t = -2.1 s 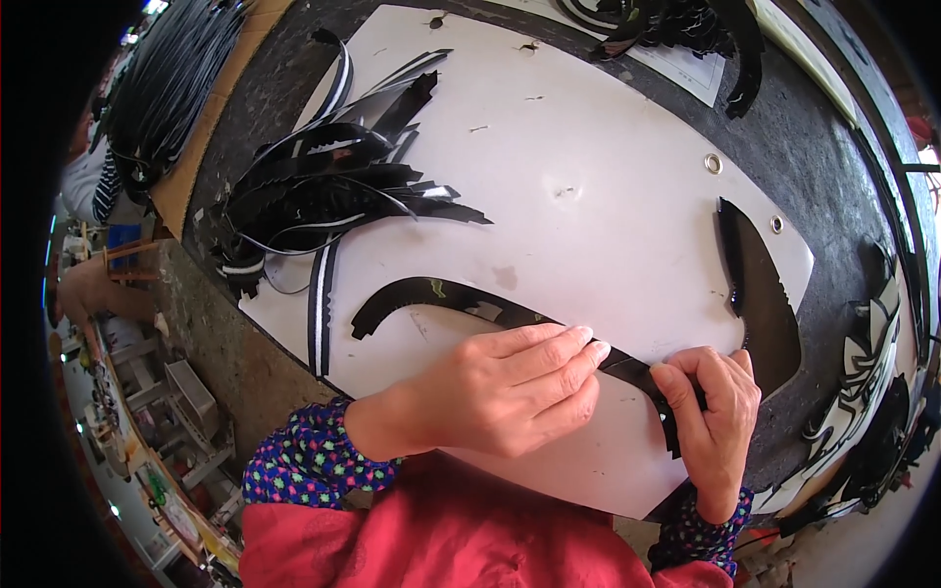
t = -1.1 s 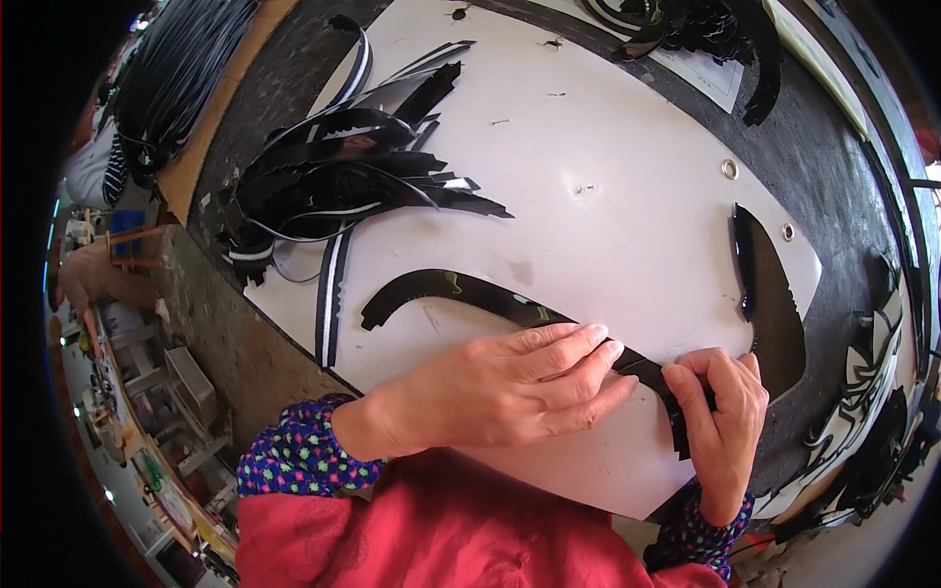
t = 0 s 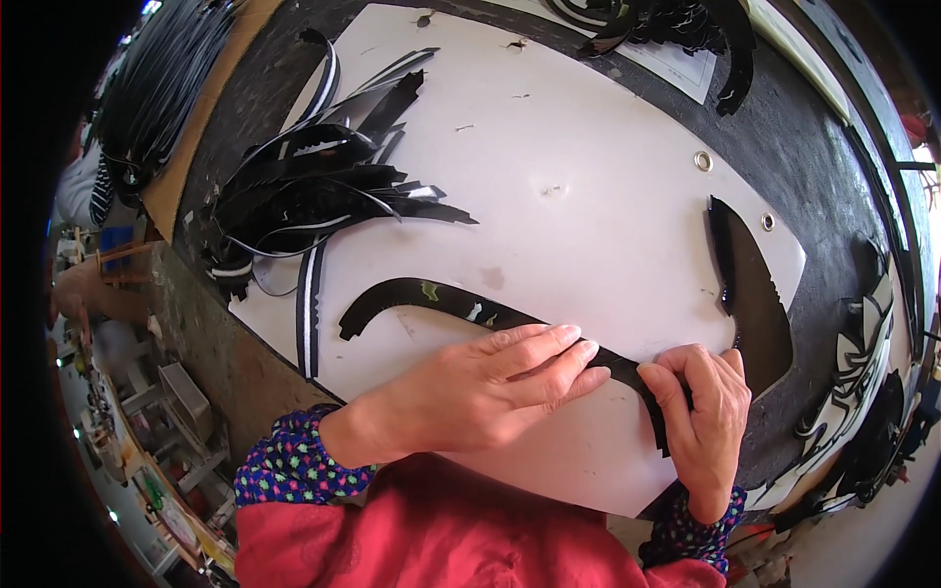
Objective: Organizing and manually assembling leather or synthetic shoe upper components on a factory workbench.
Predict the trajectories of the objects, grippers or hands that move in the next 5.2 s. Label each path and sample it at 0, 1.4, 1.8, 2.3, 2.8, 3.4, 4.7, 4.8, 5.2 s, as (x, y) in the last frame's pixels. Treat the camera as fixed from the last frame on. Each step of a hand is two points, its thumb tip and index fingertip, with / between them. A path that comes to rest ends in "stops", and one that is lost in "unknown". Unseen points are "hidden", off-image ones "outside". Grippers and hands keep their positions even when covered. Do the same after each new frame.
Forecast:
long curved glossy black strip: (481, 310) (487, 310) (484, 305) (460, 290) (455, 295) (408, 306) (457, 317) (457, 313) (463, 290)
wide black shoe upper panel: (762, 323) (766, 345) (766, 342) (767, 329) (737, 347) (749, 326) (758, 341) (759, 335) (761, 327)
left hand: (552, 378)/(592, 372) (525, 385)/(571, 354) (560, 374)/(606, 341) (429, 316)/(483, 292) (425, 323)/(478, 294) (375, 322)/(392, 322) (548, 396)/(555, 397) (547, 395)/(551, 396) (555, 398)/(559, 385)
right hand: (647, 362)/(665, 378) (644, 356)/(665, 374) (645, 359)/(668, 375) (702, 363)/(701, 329) (628, 220)/(640, 141) (785, 290)/(809, 261) (769, 355)/(793, 321) (770, 360)/(789, 329) (609, 439)/(636, 377)

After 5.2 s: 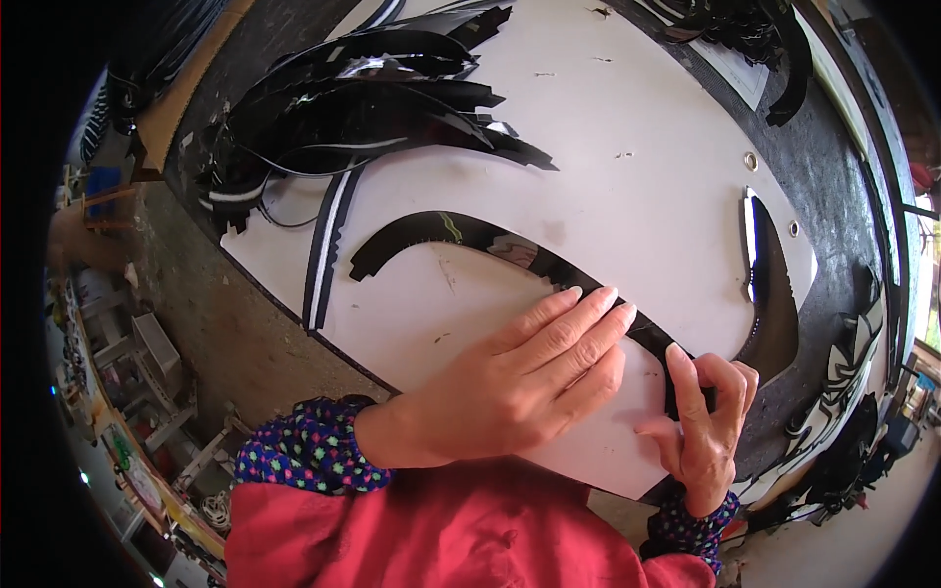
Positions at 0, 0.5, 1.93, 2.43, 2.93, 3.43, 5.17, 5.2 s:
long curved glossy black strip: (503, 245) (504, 242) (500, 237) (473, 233) hidden hidden hidden hidden
wide black shoe upper panel: (775, 323) (778, 331) (772, 344) (781, 341) hidden hidden hidden hidden
wide black shoe upper panel: hidden hidden hidden hidden hidden hidden (871, 200) (925, 240)
left hand: (590, 369)/(595, 356) (597, 372)/(603, 356) (575, 348)/(585, 344) (555, 321)/(582, 333) unknown
right hand: (631, 416)/(667, 355) (616, 399)/(654, 330) (629, 414)/(666, 374) (778, 332)/(819, 319) unknown

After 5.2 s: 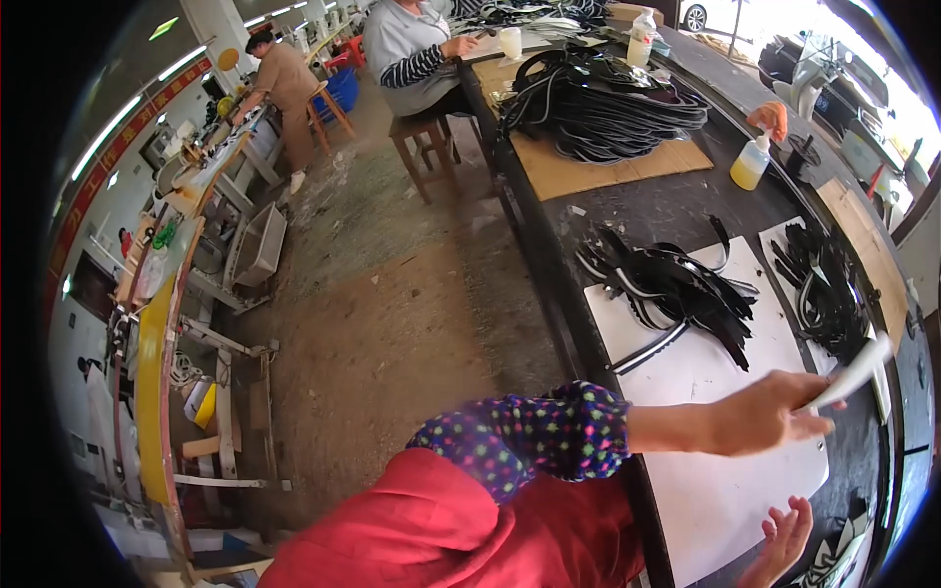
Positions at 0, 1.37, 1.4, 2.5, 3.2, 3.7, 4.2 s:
wide black shoe upper panel: (853, 373) (705, 541) stops
black strip with white stripe: (654, 345) (654, 345) (654, 345) (654, 345) (719, 315) (725, 342) (798, 356)
left hand: (814, 434)/(835, 398) (682, 290)/(686, 280) (682, 286)/(685, 276) (720, 256)/(707, 252) (728, 260)/(724, 216) (713, 302)/(725, 256) (714, 297)/(724, 254)
right hand: (793, 508)/(805, 494) (719, 349)/(735, 326) (713, 342)/(727, 321) (700, 309)/(694, 320) (730, 297)/(714, 307) (741, 290)/(724, 307) (814, 325)/(797, 321)

